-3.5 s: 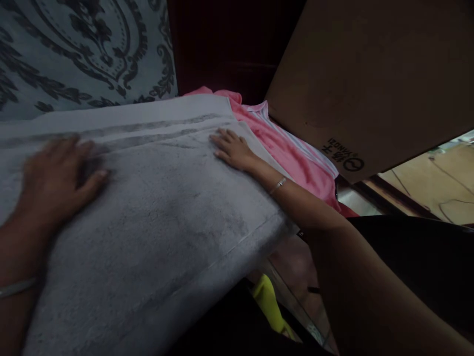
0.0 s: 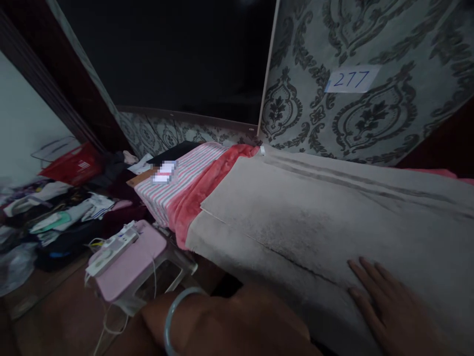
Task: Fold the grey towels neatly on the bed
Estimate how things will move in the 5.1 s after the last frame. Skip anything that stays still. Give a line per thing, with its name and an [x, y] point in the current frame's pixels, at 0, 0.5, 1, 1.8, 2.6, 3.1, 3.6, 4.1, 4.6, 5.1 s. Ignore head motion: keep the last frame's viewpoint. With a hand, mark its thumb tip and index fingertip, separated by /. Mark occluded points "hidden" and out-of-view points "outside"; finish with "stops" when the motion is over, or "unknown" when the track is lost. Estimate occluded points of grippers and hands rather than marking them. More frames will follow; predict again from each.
small grey towel: [348, 237] [324, 230] [280, 218] [325, 227] [334, 231] [334, 233] [348, 231] [371, 236] [385, 244] [394, 250]

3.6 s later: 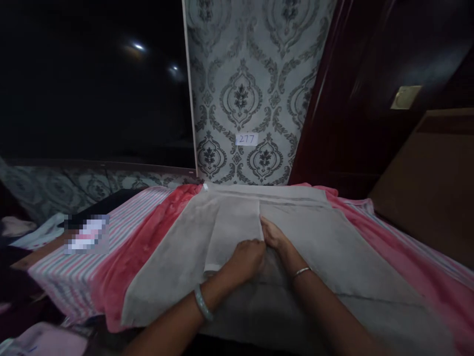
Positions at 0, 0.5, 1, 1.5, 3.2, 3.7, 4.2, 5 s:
small grey towel: [270, 242] [284, 241] [294, 243] [296, 246] [250, 246] [252, 247] [251, 246] [250, 251]
left hand: [260, 255]/[264, 254] [262, 252]/[269, 250] [285, 267]/[288, 266] [289, 273]/[293, 270] unknown
right hand: [255, 213]/[245, 216] [257, 215]/[255, 206] [277, 225]/[273, 218] [279, 226]/[275, 216] [238, 231]/[240, 218] [243, 236]/[241, 222] [243, 237]/[244, 221] [242, 210]/[240, 209]

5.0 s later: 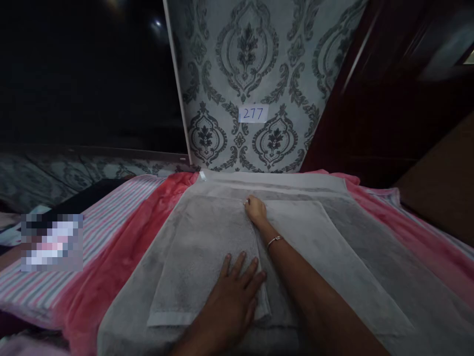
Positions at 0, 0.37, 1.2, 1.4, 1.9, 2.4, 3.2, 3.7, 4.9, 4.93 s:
small grey towel: [258, 257] [259, 255] [262, 258] [260, 255] [260, 256] [262, 249] [261, 251] [243, 259] [230, 251] [231, 250]
left hand: [250, 300]/[268, 275] [253, 299]/[266, 284] [238, 259]/[248, 243] [242, 223]/[245, 214] [249, 218]/[252, 205] [250, 212]/[252, 203] [260, 247]/[263, 229] [223, 202]/[239, 203] [205, 228]/[206, 220] [206, 230]/[207, 224]
right hand: [245, 203]/[243, 201] [246, 202]/[245, 199] [226, 239]/[228, 219] [225, 254]/[230, 228] [241, 317]/[234, 272] [265, 348]/[248, 309] [359, 263]/[345, 254] [290, 224]/[277, 204] [280, 219]/[273, 218] [280, 219]/[273, 218]

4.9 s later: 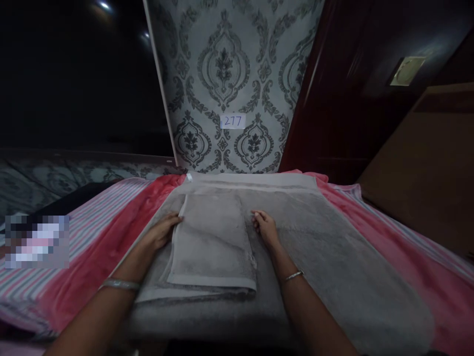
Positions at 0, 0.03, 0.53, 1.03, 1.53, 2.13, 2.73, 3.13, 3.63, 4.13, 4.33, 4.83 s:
small grey towel: [210, 240] [210, 239] [206, 242] [207, 241] [208, 240] [208, 239] [207, 239] [204, 244] [203, 243] [201, 244] [202, 246] [203, 249]
left hand: [187, 220]/[189, 215] [187, 221]/[189, 217] [184, 239]/[187, 230] unknown
right hand: [254, 212]/[250, 212] [254, 212]/[250, 212] [253, 215]/[250, 214] [252, 215]/[249, 214] [252, 215]/[249, 214] [255, 217]/[252, 214] [253, 218]/[251, 216] [228, 287]/[221, 276] [229, 288]/[222, 278] [231, 292]/[227, 294] [224, 255]/[216, 250] [204, 250]/[196, 237]

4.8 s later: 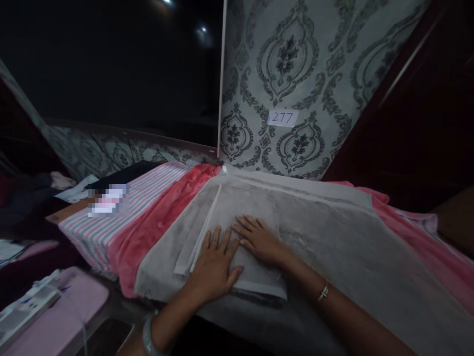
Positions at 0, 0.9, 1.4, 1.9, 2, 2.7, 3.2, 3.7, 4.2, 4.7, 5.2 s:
small grey towel: [237, 240] [231, 243] [229, 243] [236, 241] [234, 237] [234, 234] [236, 233] [238, 236] [240, 242] [240, 245] [240, 252]
left hand: [239, 269]/[239, 240] [238, 278]/[242, 242] [237, 281]/[243, 243] [240, 271]/[245, 244] [249, 281]/[254, 254] [276, 291]/[290, 277] [278, 282]/[283, 280] [292, 290]/[289, 294] [229, 251]/[237, 242] [206, 245]/[216, 234] [240, 260]/[237, 231]
right hand: [238, 241]/[230, 226] [227, 190]/[229, 189] [228, 190]/[231, 193] [256, 190]/[259, 195] [258, 192]/[260, 196] [259, 193]/[260, 195] [261, 193]/[260, 195] [266, 196]/[264, 197] [257, 196]/[254, 188] [230, 200]/[229, 190] [224, 199]/[224, 191]

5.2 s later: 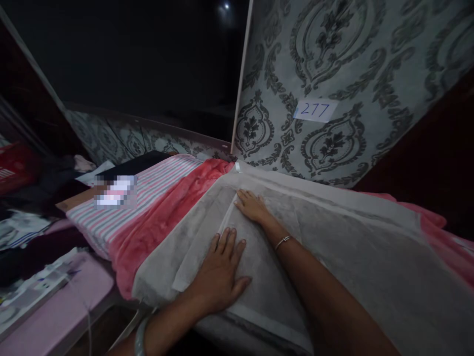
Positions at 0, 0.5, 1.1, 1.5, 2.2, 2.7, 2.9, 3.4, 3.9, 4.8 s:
small grey towel: [248, 265] [247, 262] [251, 260] [254, 253] [256, 253] [252, 252] [253, 253] [253, 256] [245, 254] [247, 247]
left hand: [248, 278]/[247, 242] [243, 292]/[245, 251] [220, 274]/[231, 251] [260, 215]/[260, 204] [257, 215]/[256, 200] [289, 224]/[294, 215] [288, 226]/[293, 216] [289, 226]/[293, 213] [249, 204]/[252, 195] [253, 206]/[252, 197]
right hand: [234, 201]/[235, 190] [235, 200]/[236, 191] [233, 214]/[233, 198] [229, 260]/[227, 234] [226, 330]/[215, 283] [253, 275]/[247, 243] [251, 295]/[243, 257] [246, 355]/[235, 294] [220, 270]/[216, 238] [252, 267]/[247, 239]

